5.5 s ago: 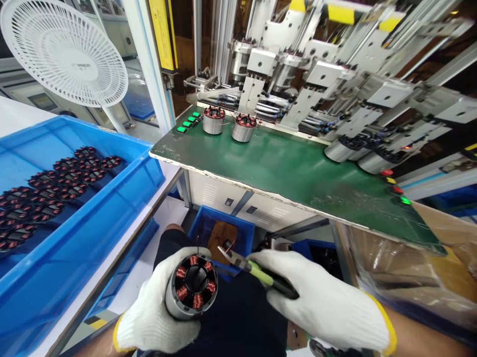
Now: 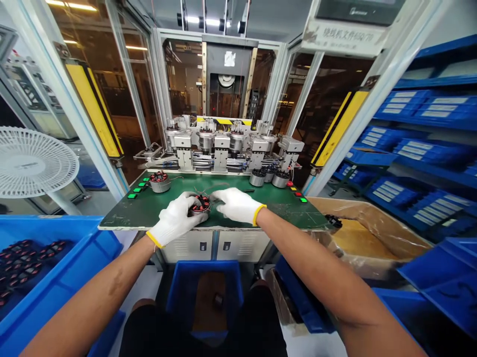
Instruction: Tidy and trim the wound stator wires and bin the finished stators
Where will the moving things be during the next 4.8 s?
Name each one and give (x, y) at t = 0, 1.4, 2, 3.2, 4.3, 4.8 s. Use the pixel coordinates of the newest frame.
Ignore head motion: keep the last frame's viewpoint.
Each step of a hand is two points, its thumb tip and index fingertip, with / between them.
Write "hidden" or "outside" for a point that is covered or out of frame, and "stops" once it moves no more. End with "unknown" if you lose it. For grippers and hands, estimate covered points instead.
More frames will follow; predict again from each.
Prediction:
copper-wound stator: (199, 208) (206, 201) (206, 203) (201, 207) stops
left hand: (206, 214)/(199, 211) (211, 200)/(211, 200) (211, 200)/(212, 199) (206, 197)/(216, 190) (200, 197)/(193, 197) (174, 191)/(171, 193)
right hand: (220, 207)/(210, 202) (216, 199)/(219, 203) (216, 204)/(218, 211) (216, 203)/(213, 195) (233, 208)/(231, 207) (229, 208)/(228, 205)

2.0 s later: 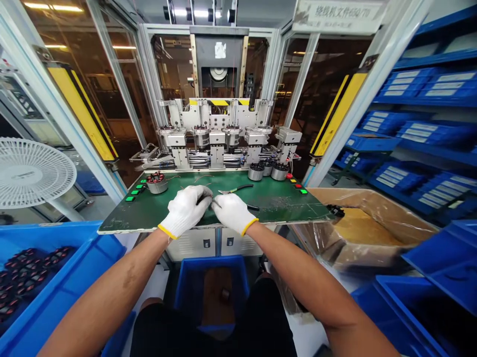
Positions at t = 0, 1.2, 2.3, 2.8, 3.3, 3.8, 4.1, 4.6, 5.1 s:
left hand: (207, 198)/(209, 197) (202, 195)/(212, 187) (197, 196)/(190, 196) (170, 192)/(167, 194) (179, 197)/(194, 176) (208, 214)/(212, 198) (210, 212)/(212, 199) (210, 208)/(209, 197) (207, 203)/(202, 196)
right hand: (213, 202)/(216, 209) (213, 201)/(210, 192) (231, 204)/(229, 203) (228, 204)/(226, 201) (193, 227)/(185, 218) (220, 184)/(213, 185) (220, 200)/(216, 204) (193, 231)/(188, 238) (201, 205)/(199, 196)

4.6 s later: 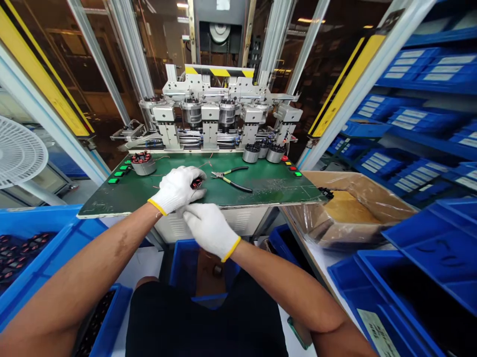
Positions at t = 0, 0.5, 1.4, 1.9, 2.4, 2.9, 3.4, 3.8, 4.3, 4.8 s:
left hand: (203, 189)/(202, 179) (200, 185)/(195, 178) (172, 215)/(197, 211) unknown
right hand: (185, 213)/(180, 220) (193, 185)/(191, 176) (220, 184)/(216, 183) (218, 187)/(216, 189) unknown

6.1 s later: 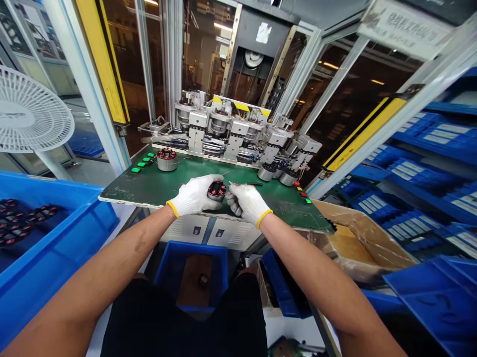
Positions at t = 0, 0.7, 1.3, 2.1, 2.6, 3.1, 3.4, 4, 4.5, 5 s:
left hand: (218, 204)/(222, 180) (209, 202)/(221, 184) (217, 199)/(225, 174) (201, 203)/(219, 183) (202, 202)/(217, 189) (220, 192)/(215, 190) (217, 207)/(220, 187) (220, 203)/(223, 192) stops
right hand: (228, 186)/(225, 202) (215, 210)/(207, 216) (209, 254)/(206, 265) (228, 210)/(223, 202) (238, 203)/(238, 206) (215, 164)/(217, 165) (227, 222)/(224, 207) (227, 202)/(221, 202) (231, 202)/(225, 193) (227, 205)/(224, 199)

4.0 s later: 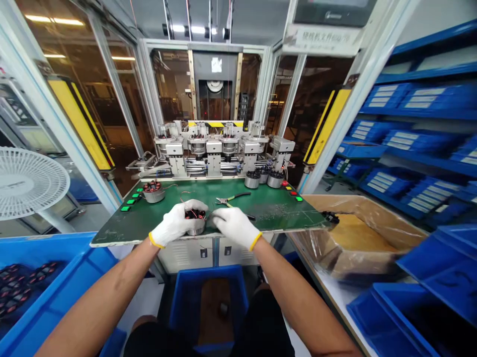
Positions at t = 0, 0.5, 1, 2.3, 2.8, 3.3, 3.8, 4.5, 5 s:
left hand: (201, 221)/(204, 210) (202, 220)/(205, 205) (203, 222)/(205, 207) (189, 238)/(197, 232) (201, 203)/(208, 201) (194, 230)/(197, 224) (192, 228)/(198, 222) (198, 223)/(197, 215) (199, 229)/(198, 214)
right hand: (211, 218)/(206, 219) (211, 218)/(204, 210) (210, 222)/(208, 215) (210, 217)/(208, 217) (207, 235)/(207, 234) (204, 245)/(202, 241) (215, 217)/(210, 216) (215, 228)/(213, 229) (207, 225)/(208, 218)

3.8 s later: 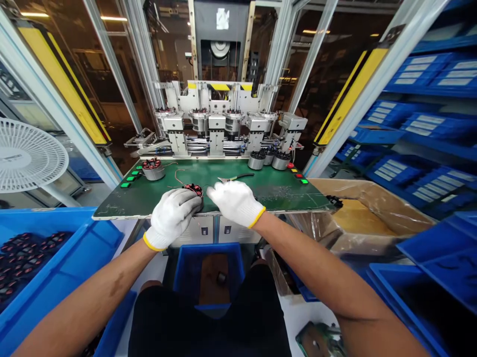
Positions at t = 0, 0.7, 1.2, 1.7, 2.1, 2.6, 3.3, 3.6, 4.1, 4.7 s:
left hand: (194, 207)/(201, 201) (200, 202)/(199, 194) (201, 208)/(200, 193) (193, 205)/(185, 187) (200, 204)/(200, 181) (200, 206)/(201, 184) (195, 206)/(200, 185) (189, 207)/(201, 187) (188, 202)/(187, 174) (199, 204)/(197, 183)
right hand: (218, 197)/(213, 196) (217, 208)/(216, 209) (209, 204)/(211, 197) (235, 203)/(230, 191) (200, 204)/(197, 189) (209, 194)/(204, 206) (207, 206)/(207, 197) (194, 208)/(192, 212) (225, 221)/(221, 229) (215, 199)/(214, 200)

